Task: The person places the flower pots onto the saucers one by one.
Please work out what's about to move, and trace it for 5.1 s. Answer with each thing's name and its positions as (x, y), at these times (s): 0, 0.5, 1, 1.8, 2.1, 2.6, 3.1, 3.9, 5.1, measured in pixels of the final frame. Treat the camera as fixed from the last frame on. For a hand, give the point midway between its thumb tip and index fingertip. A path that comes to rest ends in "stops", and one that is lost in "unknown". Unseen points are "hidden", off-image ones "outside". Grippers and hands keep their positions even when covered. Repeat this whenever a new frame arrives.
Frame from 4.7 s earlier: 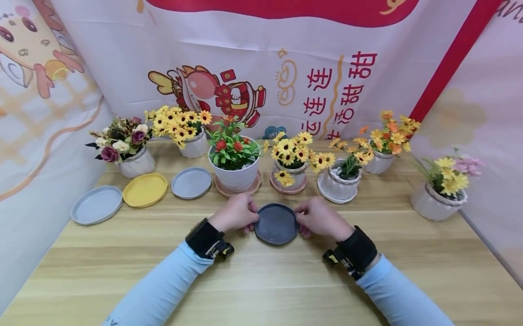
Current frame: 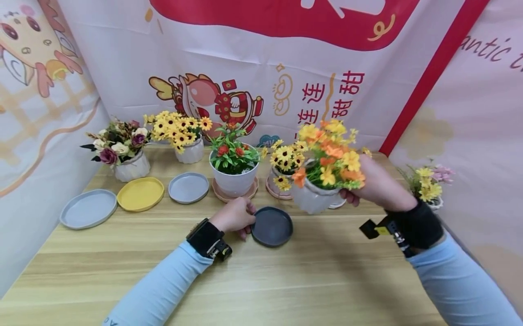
white pot with orange and yellow flowers: (323, 177) (282, 204) (275, 207) stops
light gray saucer: (189, 187) (189, 187) (189, 187) (189, 187) (189, 187) (189, 187) (189, 187) (191, 187) (200, 159)
left hand: (251, 217) (252, 217) (252, 213) (251, 214) (250, 213) (250, 213) (221, 188) (174, 195) (174, 158)
right hand: (325, 174) (290, 201) (281, 205) (283, 208) (284, 205) (297, 196) (312, 184) (310, 186) (320, 180)

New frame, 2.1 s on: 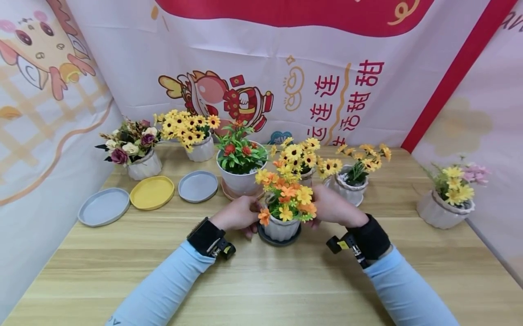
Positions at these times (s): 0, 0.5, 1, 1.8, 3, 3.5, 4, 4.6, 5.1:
light gray saucer: (198, 187) (198, 187) (198, 187) (198, 187) (201, 161) (310, 173) (383, 237) (357, 238) (347, 235)
left hand: (258, 214) (258, 214) (227, 189) (183, 194) (179, 158) (275, 162) (344, 216) (329, 226) (321, 221)
right hand: (293, 207) (306, 198) (323, 185) (321, 187) (331, 180) (361, 178) (387, 198) (373, 218) (415, 214)

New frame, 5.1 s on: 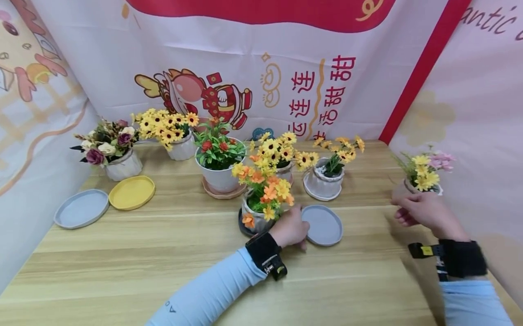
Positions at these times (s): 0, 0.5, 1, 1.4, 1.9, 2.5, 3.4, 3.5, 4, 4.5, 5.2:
light gray saucer: (321, 225) (319, 223) (318, 222) (318, 222) (318, 223) (315, 226) (321, 237) (321, 237) (316, 238) stops
white pot with yellow and pink flowers: (420, 181) (420, 181) (415, 184) (413, 181) (385, 183) (334, 201) (320, 209) stops
left hand: (300, 213) (299, 216) (297, 216) (297, 216) (297, 216) (296, 215) (300, 212) (301, 212) (295, 241) (150, 184) (121, 206)
right hand: (388, 202) (436, 190) (429, 192) (427, 188) (394, 188) (352, 198) (333, 204) (333, 204) (334, 201) (361, 182) (314, 137)

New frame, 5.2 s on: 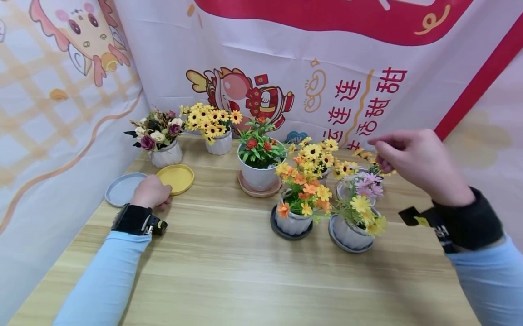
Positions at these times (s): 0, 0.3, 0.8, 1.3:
yellow saucer: (175, 179) (176, 180) (197, 188) (234, 223)
left hand: (164, 192) (158, 185) (178, 188) (219, 214)
right hand: (366, 147) (323, 138) (297, 115) (271, 118)

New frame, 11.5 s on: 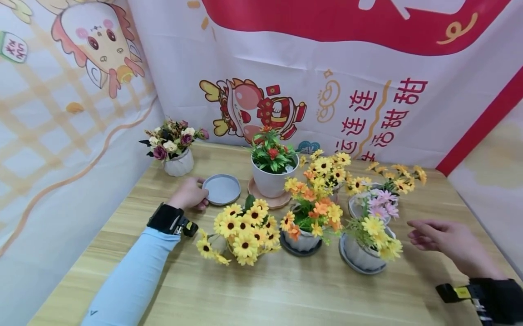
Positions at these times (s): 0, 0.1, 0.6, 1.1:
left hand: (202, 187) (204, 187) (181, 171) (162, 156)
right hand: (406, 222) (401, 221) (390, 238) (390, 244)

